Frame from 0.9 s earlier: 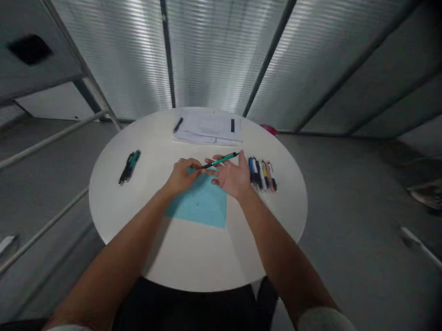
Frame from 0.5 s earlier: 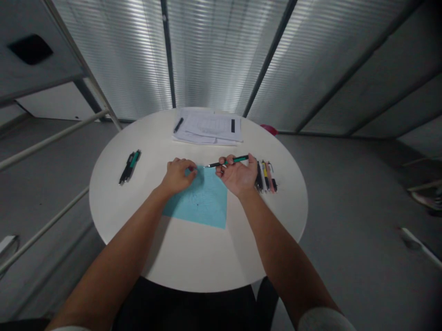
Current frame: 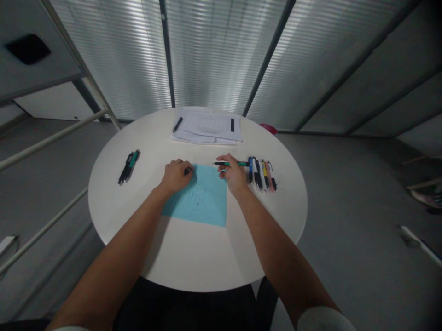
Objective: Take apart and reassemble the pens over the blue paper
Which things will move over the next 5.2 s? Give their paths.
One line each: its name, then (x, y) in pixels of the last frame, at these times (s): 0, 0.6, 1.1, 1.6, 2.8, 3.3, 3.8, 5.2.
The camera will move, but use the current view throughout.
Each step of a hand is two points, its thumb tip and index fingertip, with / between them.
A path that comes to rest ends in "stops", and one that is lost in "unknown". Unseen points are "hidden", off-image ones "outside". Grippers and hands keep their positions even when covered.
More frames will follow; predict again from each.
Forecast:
green pen with black grip: (231, 164) (232, 167) (233, 169) (235, 166) hidden hidden (248, 158) (241, 167)

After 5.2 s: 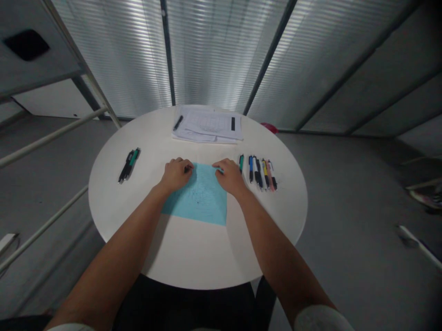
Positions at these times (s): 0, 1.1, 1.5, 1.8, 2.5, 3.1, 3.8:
green pen with black grip: (241, 166) (249, 166) stops
green pen with black grip: (134, 162) (134, 162) (134, 162) (134, 162) (134, 162) (144, 155) (143, 153)
left hand: (190, 170)/(192, 169) (190, 170)/(192, 168) (190, 170)/(192, 169) (190, 170)/(192, 168) (161, 162)/(155, 160) (158, 161)/(152, 158) (151, 163)/(148, 156)
right hand: (220, 171)/(213, 167) (230, 168)/(228, 164) (229, 167)/(227, 164) (218, 171)/(212, 170) (216, 172)/(211, 172) (216, 172)/(211, 172) (219, 169)/(213, 169)

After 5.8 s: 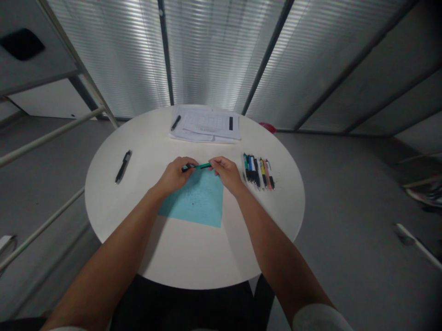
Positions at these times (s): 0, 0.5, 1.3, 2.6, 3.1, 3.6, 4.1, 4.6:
green pen with black grip: (199, 166) (206, 158) stops
left hand: (192, 169)/(196, 165) (187, 156)/(186, 158) stops
right hand: (212, 161)/(210, 162) (223, 154)/(220, 157) stops

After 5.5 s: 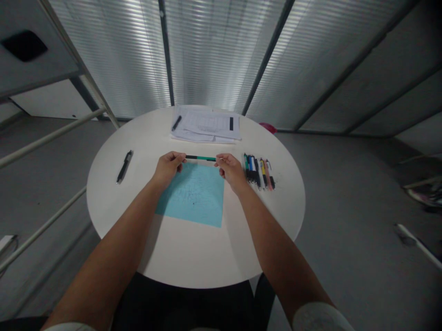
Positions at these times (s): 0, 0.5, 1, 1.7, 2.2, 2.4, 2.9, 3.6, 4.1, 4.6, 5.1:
green pen with black grip: (202, 158) (204, 160) (204, 158) (203, 159) (203, 159) (204, 160) (204, 158) (203, 158) (202, 158) (208, 157) (219, 153)
left hand: (186, 154)/(184, 162) (187, 155)/(185, 162) (187, 156)/(186, 161) (187, 156)/(186, 161) (187, 156)/(186, 161) (187, 156)/(186, 161) (187, 156)/(187, 161) (185, 156)/(185, 160) (184, 155)/(184, 160) (181, 154)/(181, 158) (179, 154)/(175, 156)
right hand: (216, 159)/(217, 158) (218, 156)/(217, 160) (219, 155)/(218, 160) (217, 158)/(217, 160) (216, 159)/(219, 158) (218, 157)/(219, 159) (220, 154)/(220, 160) (218, 158)/(218, 158) (217, 156)/(218, 158) (224, 154)/(225, 155) (236, 152)/(236, 153)

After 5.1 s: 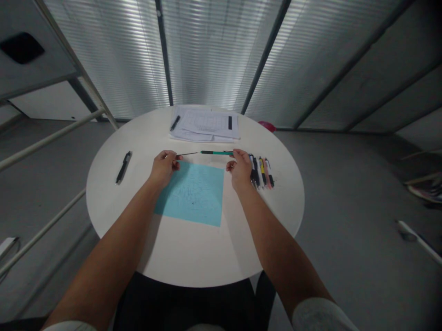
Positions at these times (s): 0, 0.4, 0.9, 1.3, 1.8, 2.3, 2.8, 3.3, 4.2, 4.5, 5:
green pen with black grip: (218, 153) (224, 154) (223, 156) (222, 157) (209, 157) (208, 160) stops
thin pen refill: (186, 154) (183, 154) (184, 155) (187, 155) (187, 157) (197, 161) (200, 164) stops
left hand: (178, 154)/(174, 156) (175, 154)/(173, 155) (176, 154)/(174, 155) (178, 155)/(176, 156) (184, 159)/(182, 158) (192, 167)/(191, 163) (194, 169)/(195, 168) (193, 163)/(193, 163) (194, 164)/(190, 160) (194, 166)/(193, 164) (196, 170)/(197, 169)

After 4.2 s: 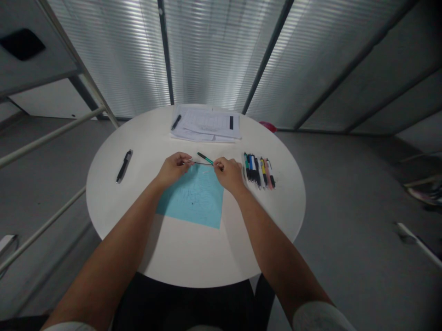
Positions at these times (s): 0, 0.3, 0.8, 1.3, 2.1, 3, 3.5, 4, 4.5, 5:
left hand: (194, 164)/(191, 160) (195, 166)/(193, 164) (196, 170)/(198, 169) (189, 168)/(193, 164) (159, 154)/(161, 149) (160, 153)/(163, 149) (199, 173)/(202, 171) (203, 177)/(205, 174) (202, 177)/(205, 176) (194, 164)/(195, 164)
right hand: (217, 166)/(214, 166) (216, 167)/(213, 166) (205, 171)/(204, 170) (214, 164)/(212, 165) (225, 160)/(222, 157) (216, 167)/(210, 166) (215, 169)/(209, 166) (215, 169)/(209, 166) (216, 169)/(210, 166) (217, 166)/(213, 162)

